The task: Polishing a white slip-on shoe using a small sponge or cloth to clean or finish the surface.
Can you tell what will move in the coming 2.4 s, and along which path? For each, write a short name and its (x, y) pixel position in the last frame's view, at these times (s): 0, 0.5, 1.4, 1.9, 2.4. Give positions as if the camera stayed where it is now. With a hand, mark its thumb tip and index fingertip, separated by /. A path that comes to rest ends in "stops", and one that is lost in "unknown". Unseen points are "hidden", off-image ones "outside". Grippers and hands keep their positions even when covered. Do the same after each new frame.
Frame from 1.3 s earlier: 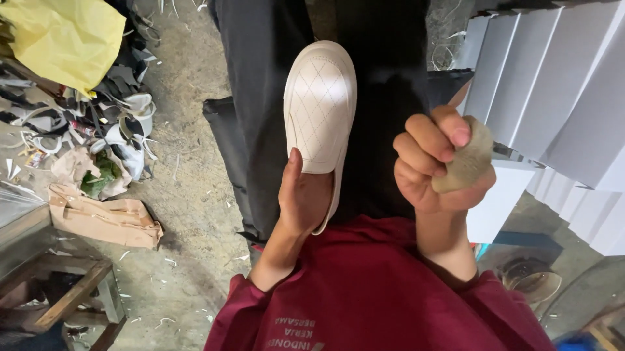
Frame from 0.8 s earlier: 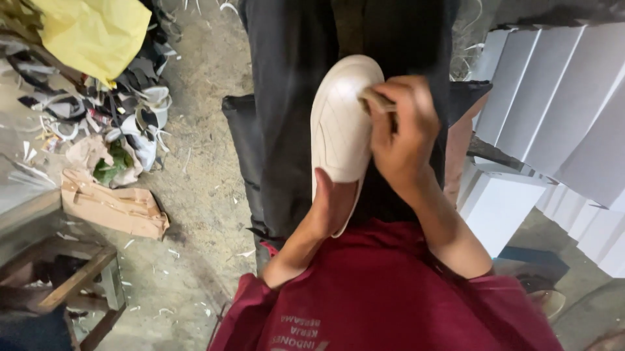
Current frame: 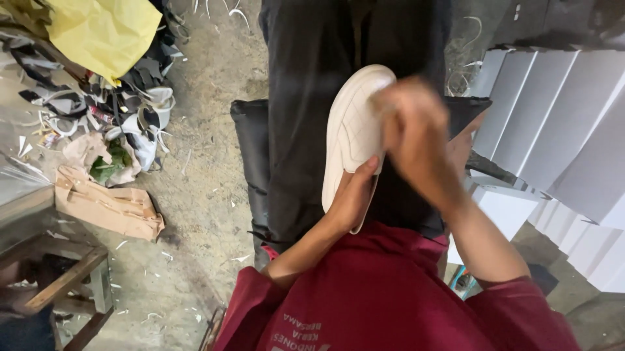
white slip-on shoe: (354, 135) (345, 145) (352, 150) (359, 176) (352, 159)
small beige sponge: (381, 100) (471, 113) (442, 84) (504, 124) (434, 155)
left hand: (372, 162)/(377, 135) (367, 179)/(369, 147) (355, 218)/(368, 162) (340, 258)/(358, 190) (353, 233)/(359, 171)
right hand: (387, 111)/(378, 99) (461, 106)/(464, 105) (433, 76)/(439, 69) (491, 118)/(492, 110) (424, 152)/(433, 138)

